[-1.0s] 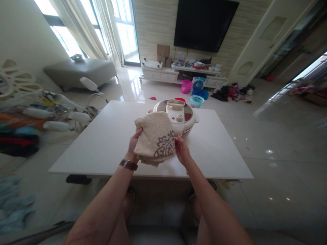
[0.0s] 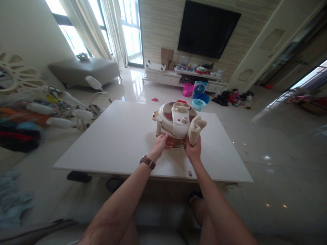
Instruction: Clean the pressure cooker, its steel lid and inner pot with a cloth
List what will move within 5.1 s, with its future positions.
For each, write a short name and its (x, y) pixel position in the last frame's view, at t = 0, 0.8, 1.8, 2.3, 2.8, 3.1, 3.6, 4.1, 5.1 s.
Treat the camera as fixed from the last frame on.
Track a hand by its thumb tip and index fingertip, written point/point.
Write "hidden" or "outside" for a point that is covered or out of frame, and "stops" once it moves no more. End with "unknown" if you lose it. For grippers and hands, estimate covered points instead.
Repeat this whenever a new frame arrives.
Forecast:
beige patterned cloth: (195, 129) (189, 143) stops
right hand: (188, 137)/(194, 130) (189, 140)/(188, 141) (190, 140)/(189, 140) (187, 141)/(187, 141) stops

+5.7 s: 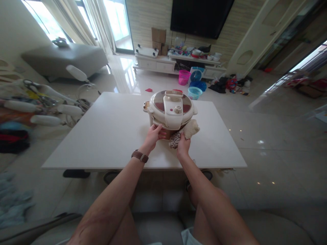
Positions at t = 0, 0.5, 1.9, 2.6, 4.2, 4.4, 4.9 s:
beige patterned cloth: (185, 133) (188, 127) (191, 128) (192, 128) (191, 115) (183, 114) (184, 110)
left hand: (163, 124)/(162, 127) (163, 124)/(162, 125) (152, 125)/(153, 128) stops
right hand: (182, 132)/(182, 132) (181, 130)/(182, 129) (186, 129)/(186, 128) (186, 129)/(185, 128) (183, 126)/(191, 115) (179, 129)/(179, 115) (180, 117)/(179, 107)

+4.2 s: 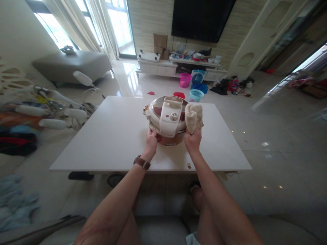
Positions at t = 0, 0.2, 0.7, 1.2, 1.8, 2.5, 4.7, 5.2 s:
beige patterned cloth: (193, 118) (185, 117) (186, 113) (183, 134) (180, 144) (197, 133) (186, 143) (170, 148)
left hand: (156, 127)/(157, 130) (156, 128)/(157, 130) (157, 128)/(157, 130) (156, 128)/(157, 130) (156, 127)/(157, 129) (143, 126)/(142, 130) (154, 132)/(151, 125) unknown
right hand: (186, 129)/(194, 117) (181, 132)/(181, 118) (183, 120)/(181, 110) (174, 144)/(181, 135) (183, 139)/(182, 139) (196, 128)/(195, 126) (189, 136)/(190, 136) (179, 140)/(178, 138)

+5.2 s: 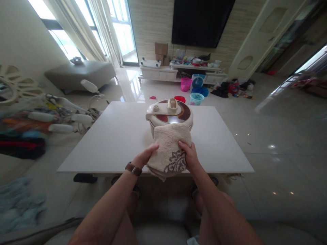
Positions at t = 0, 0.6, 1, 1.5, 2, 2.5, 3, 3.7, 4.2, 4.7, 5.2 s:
beige patterned cloth: (170, 149) (126, 121) (161, 122) (161, 122) (157, 123) stops
right hand: (178, 141)/(177, 140) (179, 137)/(180, 138) (178, 136)/(177, 140) stops

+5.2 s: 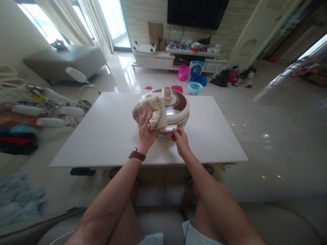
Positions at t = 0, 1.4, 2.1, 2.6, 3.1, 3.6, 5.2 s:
beige patterned cloth: (151, 113) hidden (151, 113) (151, 113) (151, 113) (151, 113) (148, 131)

